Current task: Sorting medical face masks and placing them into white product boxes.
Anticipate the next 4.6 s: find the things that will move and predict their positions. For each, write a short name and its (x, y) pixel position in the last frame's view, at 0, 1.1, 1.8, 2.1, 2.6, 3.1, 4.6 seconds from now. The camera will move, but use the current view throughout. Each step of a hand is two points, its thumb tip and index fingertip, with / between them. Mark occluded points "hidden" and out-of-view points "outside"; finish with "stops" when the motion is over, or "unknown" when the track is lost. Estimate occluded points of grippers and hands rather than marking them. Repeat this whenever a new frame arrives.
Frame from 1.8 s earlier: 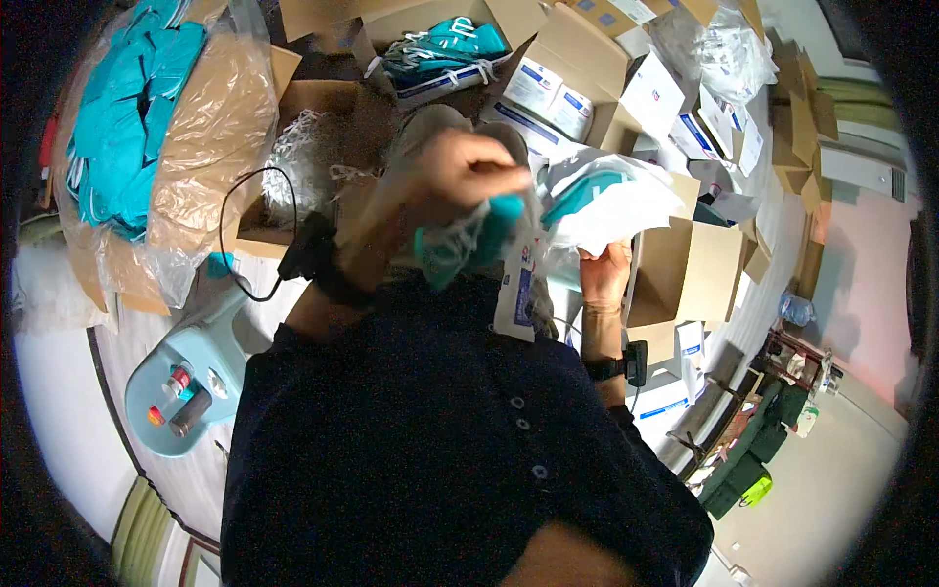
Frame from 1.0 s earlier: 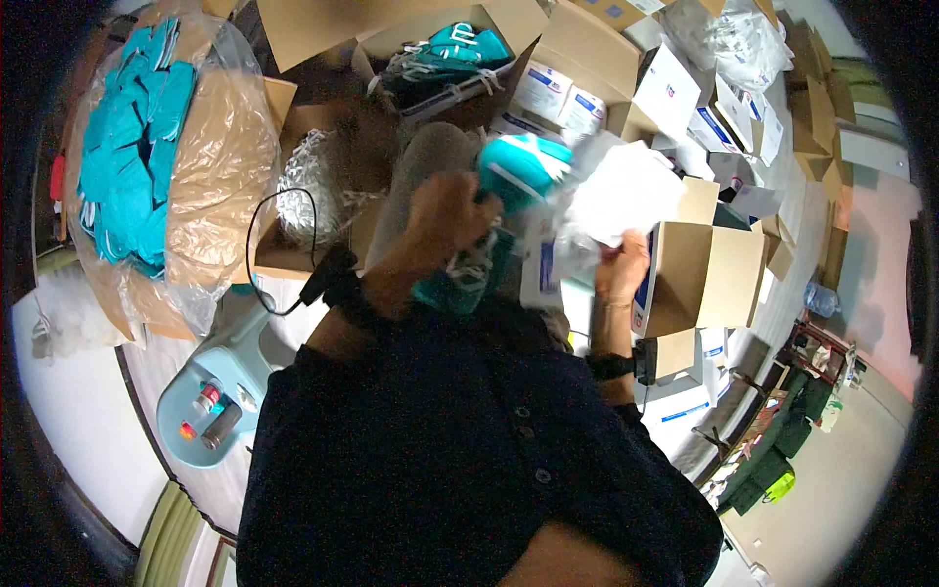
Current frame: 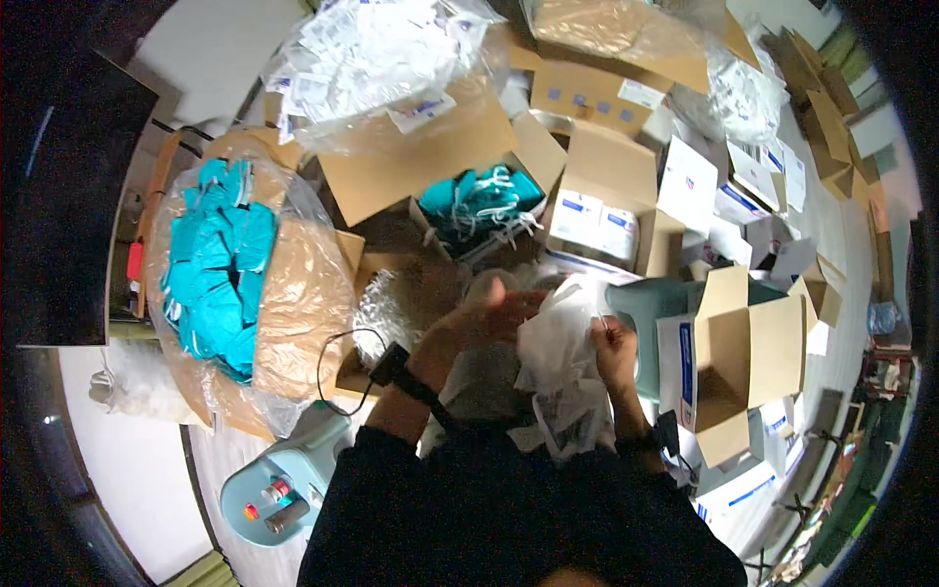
bunch of opened white mask wrappers: (563, 349) (402, 77) (398, 82) (385, 80) (375, 73) stops
stack of white and blue mask packets: (577, 220) (577, 220) (571, 228) (583, 222) (576, 226) (571, 227) (586, 348)
left hand: (517, 287)/(532, 295) (397, 89)/(383, 96) (399, 89)/(385, 98) (383, 95)/(369, 105) (501, 278)/(492, 261) (496, 282)/(493, 276) (577, 341)/(579, 312)
right hand: (593, 322)/(591, 330) (615, 274)/(610, 279) (580, 223)/(598, 224) (594, 213)/(608, 211) (590, 224)/(603, 220) (580, 224)/(603, 222) (586, 346)/(578, 332)

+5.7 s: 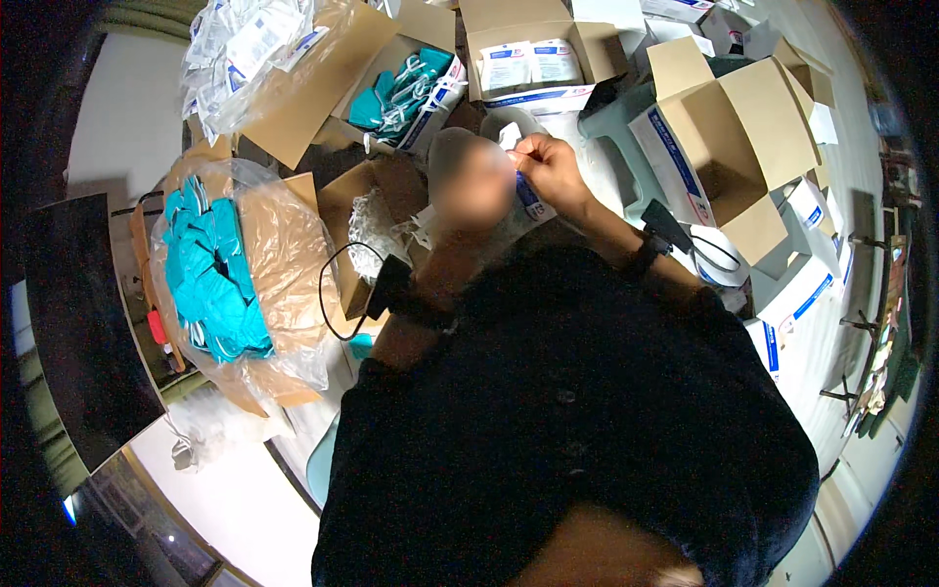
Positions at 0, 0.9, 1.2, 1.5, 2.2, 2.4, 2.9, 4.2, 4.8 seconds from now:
stack of white and blue mask packets: (516, 191) (515, 205) (513, 209) (513, 210) (516, 222) (518, 226) (520, 229) (523, 244) (541, 245)
left hand: (515, 177)/(504, 175) (509, 194)/(500, 180) (506, 198)/(496, 184) (502, 196)/(483, 178) (509, 194)/(497, 185) (506, 188)/(501, 188) (508, 220)/(500, 211) (508, 190)/(496, 188) (501, 227)/(504, 216)
right hand: (509, 156)/(514, 158) (522, 167)/(521, 149) (517, 172)/(516, 153) (518, 175)/(514, 160) (508, 185)/(507, 184) (505, 177)/(507, 180) (523, 157)/(529, 162) (502, 175)/(509, 169) (537, 154)/(539, 150)

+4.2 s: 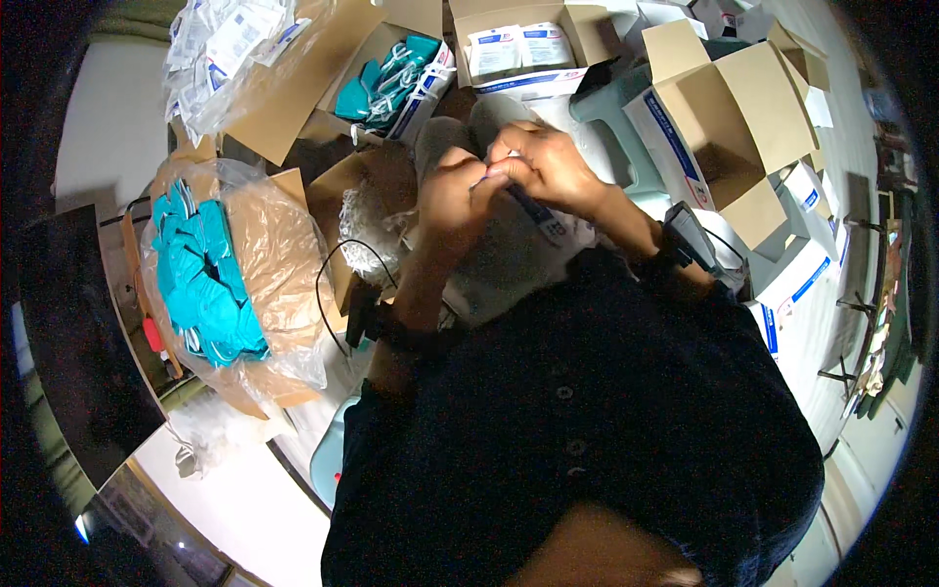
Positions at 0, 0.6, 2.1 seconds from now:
stack of white and blue mask packets: (521, 235) (539, 235) (546, 254)
left hand: (503, 179)/(490, 177) (499, 219)/(502, 208) (487, 263)/(475, 250)
right hand: (496, 164)/(503, 157) (530, 140)/(532, 136) (494, 139)/(502, 145)

